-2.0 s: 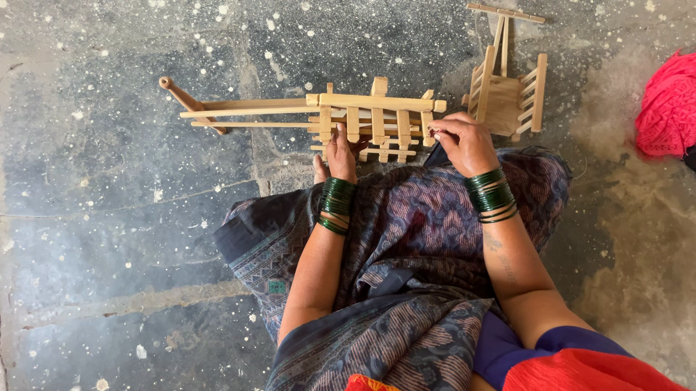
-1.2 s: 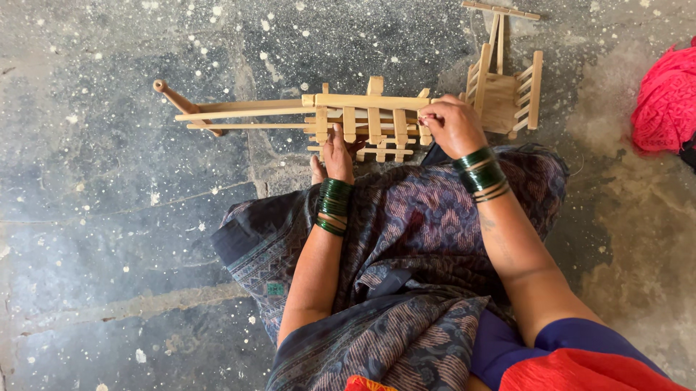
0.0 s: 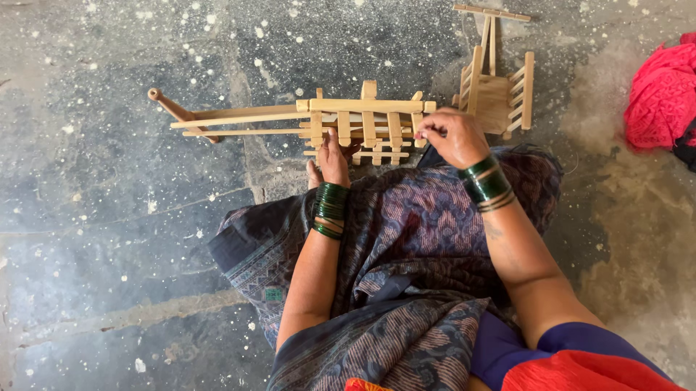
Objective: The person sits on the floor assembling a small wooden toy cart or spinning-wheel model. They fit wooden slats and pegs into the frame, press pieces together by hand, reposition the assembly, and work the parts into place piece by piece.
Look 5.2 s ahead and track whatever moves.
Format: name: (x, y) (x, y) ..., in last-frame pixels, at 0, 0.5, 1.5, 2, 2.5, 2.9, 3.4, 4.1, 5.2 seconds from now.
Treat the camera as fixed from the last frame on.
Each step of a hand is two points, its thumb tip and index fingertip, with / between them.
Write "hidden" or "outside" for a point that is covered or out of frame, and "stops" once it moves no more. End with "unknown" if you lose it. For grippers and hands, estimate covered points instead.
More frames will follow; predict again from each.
small piece of sandpaper: (419, 135) (420, 137) (423, 106) (422, 105) (426, 101) (414, 107) hidden hidden hidden
right hand: (422, 131)/(419, 131) (426, 133)/(422, 133) (429, 101)/(426, 100) (425, 99)/(428, 104) (431, 98)/(429, 99) (417, 101)/(416, 105) (391, 97)/(389, 105) (357, 103)/(356, 108) (410, 102)/(411, 108)

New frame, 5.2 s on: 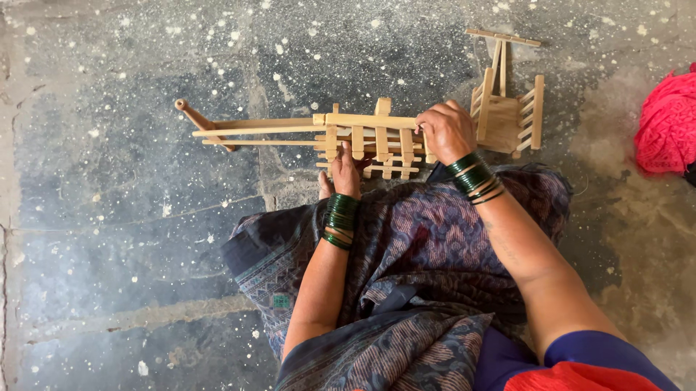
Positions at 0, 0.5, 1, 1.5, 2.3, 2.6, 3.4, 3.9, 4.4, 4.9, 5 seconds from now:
small piece of sandpaper: hidden hidden hidden (440, 109) (430, 120) (436, 117) (434, 126) (445, 120) hidden hidden hidden
left hand: (344, 143)/(355, 140) (344, 143)/(355, 140) (345, 145)/(356, 140) (339, 146)/(349, 143) (331, 151)/(337, 148) (333, 150)/(341, 146) (336, 149)/(344, 145) (337, 147)/(347, 145) (334, 149)/(342, 144) stops
right hand: (421, 119)/(422, 125) (393, 104)/(391, 108) (382, 109)/(380, 113) (445, 105)/(441, 101) (432, 120)/(434, 116) (437, 115)/(439, 115) (439, 125)/(437, 122) (451, 117)/(449, 114) (440, 151)/(436, 150) (410, 150)/(418, 155) (414, 151)/(420, 149)

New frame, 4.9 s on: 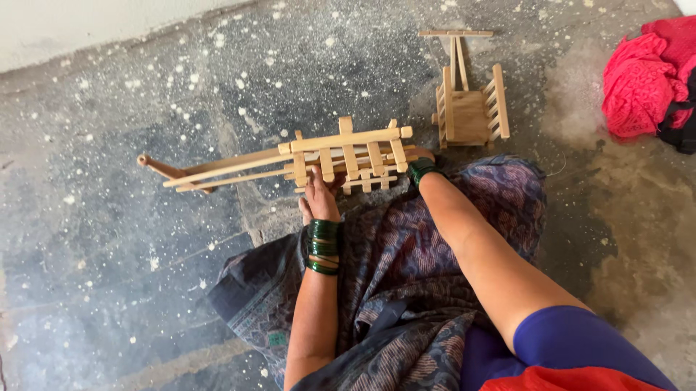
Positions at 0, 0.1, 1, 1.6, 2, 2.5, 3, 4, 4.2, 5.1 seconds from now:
large wooden toy cart with long shafts: (325, 159) (326, 159) (327, 159) (331, 157) (332, 156) (333, 154) stops
small piece of sandpaper: hidden hidden (410, 122) (417, 125) (405, 141) (386, 131) (356, 141) (380, 141) (378, 140) (351, 142)
left hand: (312, 172)/(317, 165) (312, 172)/(319, 164) (314, 171)/(320, 165) (317, 166)/(329, 164) (319, 166)/(326, 162) (321, 163)/(331, 157) (324, 163)/(333, 157) stops
right hand: (390, 156)/(399, 159) (394, 156)/(400, 152) (414, 120)/(411, 114) (422, 118)/(422, 121) (407, 138)/(406, 139) (390, 126)/(388, 129) (361, 134)/(360, 140) (387, 133)/(382, 141) (386, 133)/(382, 138) (361, 134)/(356, 142)

